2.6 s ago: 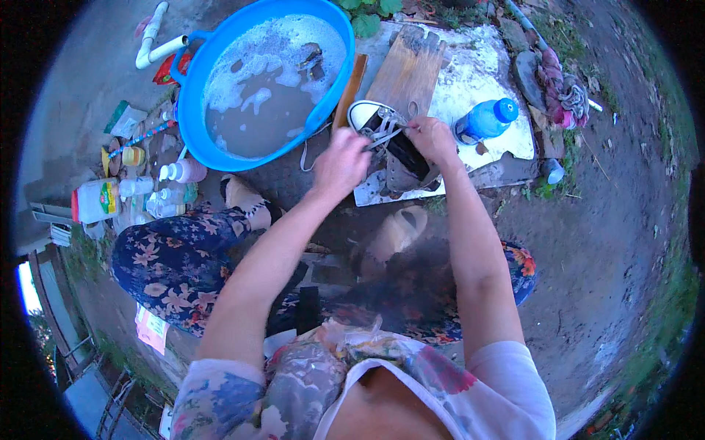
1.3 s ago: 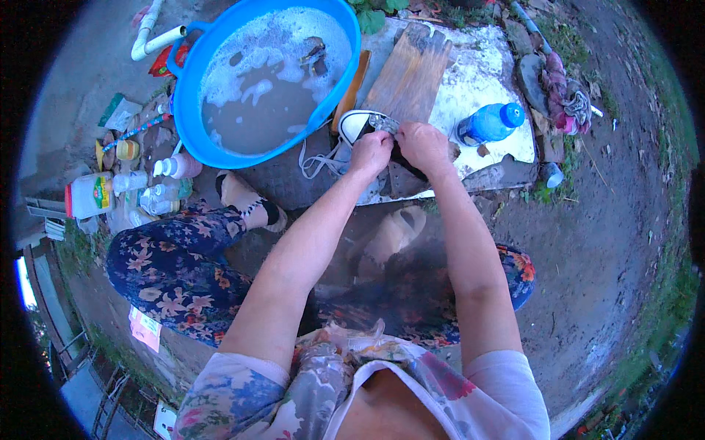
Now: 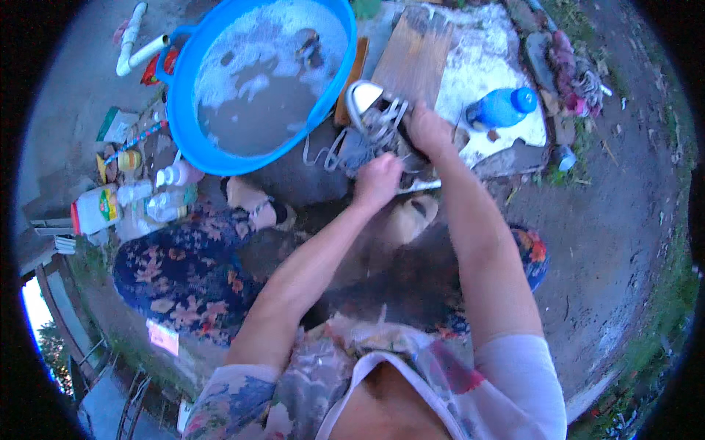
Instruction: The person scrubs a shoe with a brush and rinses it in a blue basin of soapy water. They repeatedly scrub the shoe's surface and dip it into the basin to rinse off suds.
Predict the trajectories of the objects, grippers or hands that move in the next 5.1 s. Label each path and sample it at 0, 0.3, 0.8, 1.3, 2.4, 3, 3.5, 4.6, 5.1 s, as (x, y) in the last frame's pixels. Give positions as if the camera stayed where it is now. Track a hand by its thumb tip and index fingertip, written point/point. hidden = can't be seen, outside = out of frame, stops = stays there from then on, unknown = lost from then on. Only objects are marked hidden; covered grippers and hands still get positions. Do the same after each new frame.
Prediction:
canvas sneaker with white toe cap: (383, 126) (386, 134) (387, 132) (393, 137) (403, 139) (395, 135) (401, 138) (398, 142) (391, 144)
grey shoelace: (377, 132) (364, 141) (376, 126) (392, 117) (413, 107) (398, 116) (397, 121) (395, 118) (382, 125)
left hand: (398, 160)/(394, 165) (338, 148)/(335, 142) (369, 134)/(374, 129) (375, 139)/(379, 135) (375, 131)/(384, 127) (379, 138)/(381, 134) (382, 136)/(385, 132) (384, 137)/(379, 129) (378, 142)/(370, 141)
right hand: (403, 113)/(418, 111) (402, 125)/(415, 115) (376, 132)/(382, 141) (414, 92)/(411, 100) (460, 56)/(454, 65) (402, 126)/(401, 126) (396, 119)/(388, 117) (412, 122)/(410, 110) (407, 127)/(406, 123)

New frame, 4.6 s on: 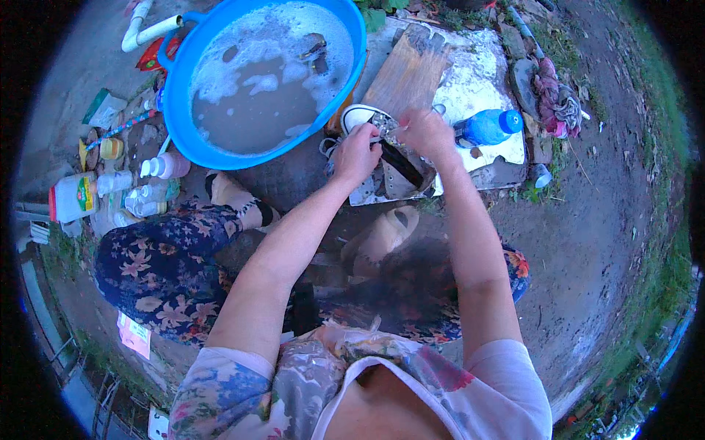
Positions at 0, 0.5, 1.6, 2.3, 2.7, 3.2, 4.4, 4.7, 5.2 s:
grey shoelace: (390, 128) (377, 133) (352, 145) (351, 144) (342, 149) (353, 151) (390, 124) (384, 120) (400, 109)
left hand: (377, 144)/(374, 137) (371, 149)/(364, 147) (320, 172)/(317, 162) (316, 169)/(315, 161) (380, 133)/(378, 129) (388, 168)/(391, 173) (368, 132)/(371, 130) (365, 134)/(368, 132) (365, 136)/(367, 134)
right hand: (406, 132)/(405, 121) (400, 138)/(400, 133) (409, 128)/(409, 126) (409, 129)/(409, 126) (414, 132)/(411, 126) (401, 122)/(409, 125) (413, 100)/(417, 109) (379, 142)/(385, 148) (413, 109)/(413, 126)

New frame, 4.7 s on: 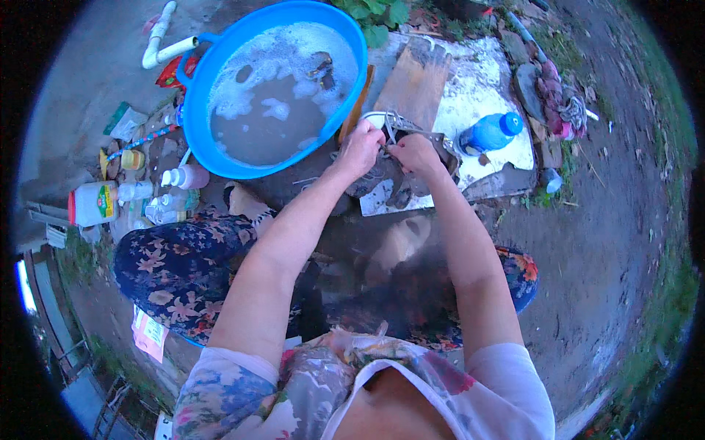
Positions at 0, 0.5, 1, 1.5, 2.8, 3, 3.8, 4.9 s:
canvas sneaker with white toe cap: (404, 151) (404, 154) (404, 155) (401, 155) (404, 155) (402, 152) (396, 156) (398, 166)
grey shoelace: (394, 132) (407, 119) (409, 124) (409, 115) (410, 117) (410, 115) (408, 117) (411, 108)
left hand: (376, 145)/(379, 144) (376, 148)/(378, 146) (375, 152)/(377, 150) (375, 151)/(376, 147) (386, 156)/(387, 153) (386, 153)/(387, 150) (382, 156)/(383, 152) (382, 175)/(372, 162)
right hand: (390, 154)/(397, 159) (420, 119)/(420, 136) (439, 88)/(436, 90) (392, 147)/(396, 149) (399, 139)/(397, 145) (398, 135)/(396, 140) (399, 135)/(396, 143) (416, 124)/(425, 116)

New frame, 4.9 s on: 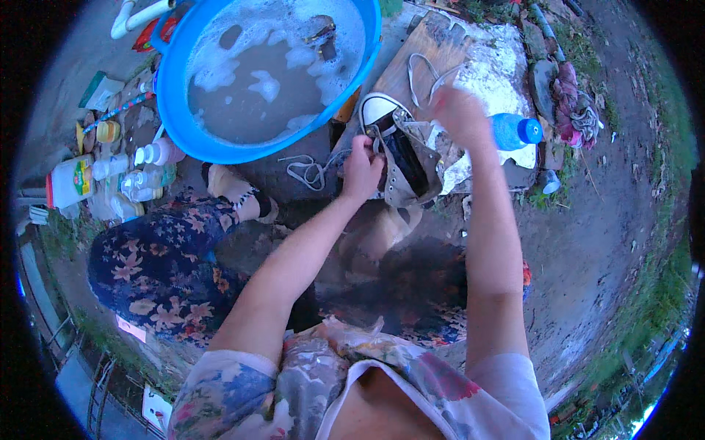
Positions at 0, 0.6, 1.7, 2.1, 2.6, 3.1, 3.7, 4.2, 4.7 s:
canvas sneaker with white toe cap: (399, 148) (389, 147) (395, 140) (394, 137) (394, 136) (400, 133) (392, 131) (398, 134) (386, 139)
grey shoelace: (423, 90) (422, 98) (416, 95) (394, 116) (405, 100) (407, 104) (344, 145) (351, 142) (347, 154)
left hand: (380, 157)/(371, 142) (348, 158)/(358, 154) (394, 135)/(388, 127) (345, 150)/(347, 130) (384, 135)/(380, 135) (396, 119)/(390, 108) (305, 170)/(299, 143) (382, 143)/(382, 146) (366, 158)/(365, 154)
right hand: (426, 110)/(437, 100) (391, 144)/(397, 133) (404, 121)/(413, 121) (411, 117)/(419, 117) (408, 115)/(417, 114) (405, 115)/(412, 115) (407, 117)/(414, 117) (414, 116)/(421, 119) (400, 119)/(408, 118)

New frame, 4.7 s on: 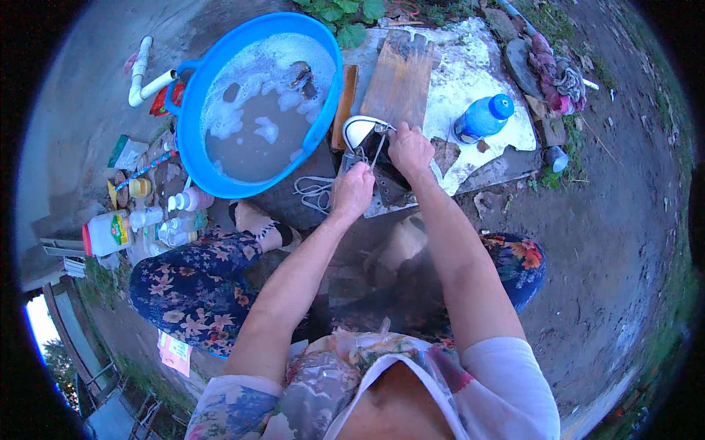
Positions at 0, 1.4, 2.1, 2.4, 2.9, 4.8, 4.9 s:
canvas sneaker with white toe cap: (386, 156) (379, 157) (390, 168) (388, 167) (385, 161) (403, 161) (403, 160)
grey shoelace: (350, 176) (345, 184) (350, 183) (355, 186) (351, 186) (367, 175) (367, 175)
left hand: (368, 175)/(368, 173) (358, 147)/(364, 152) (361, 146)/(366, 155) (366, 153)/(370, 163) (368, 155)/(374, 154) (389, 132)/(389, 129) (388, 132)/(388, 129)
right hand: (393, 135)/(401, 133) (379, 146)/(382, 142) (375, 143)/(381, 143) (380, 134)/(382, 141) (386, 125)/(390, 134) (391, 139)/(393, 148) (389, 137)/(391, 146)

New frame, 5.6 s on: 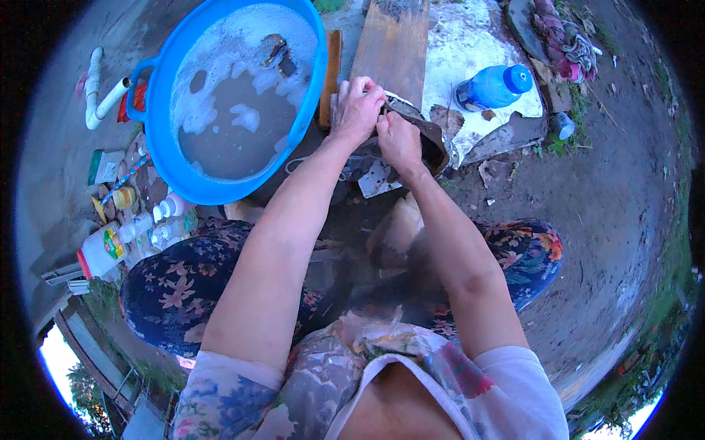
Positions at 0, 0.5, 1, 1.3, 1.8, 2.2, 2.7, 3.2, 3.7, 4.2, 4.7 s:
canvas sneaker with white toe cap: (397, 130) (405, 131) (407, 132) (405, 131) (405, 134) (404, 133) (408, 130) (406, 135) (415, 139) (409, 136) (405, 136)
grey shoelace: (355, 163) (361, 154) (363, 142) (363, 142) (359, 158) (361, 148) (374, 147) (377, 158) (451, 144) (406, 79) (409, 78)
left hand: (381, 102)/(380, 98) (391, 99)/(390, 93) (389, 92)/(384, 92) (389, 101)/(387, 96) (383, 104)/(380, 99) (383, 99)/(381, 96) (380, 148)/(367, 143) (347, 172)/(347, 167) (370, 131)/(386, 118) (384, 135)/(382, 130) (378, 136)/(377, 132)
right hand: (380, 116)/(385, 127) (394, 115)/(395, 125) (391, 123)/(382, 121) (394, 126)/(385, 128) (382, 119)/(384, 130) (391, 115)/(391, 128) (413, 130)/(416, 128) (406, 116)/(402, 121) (473, 39)/(434, 41) outside (397, 123)/(398, 128)

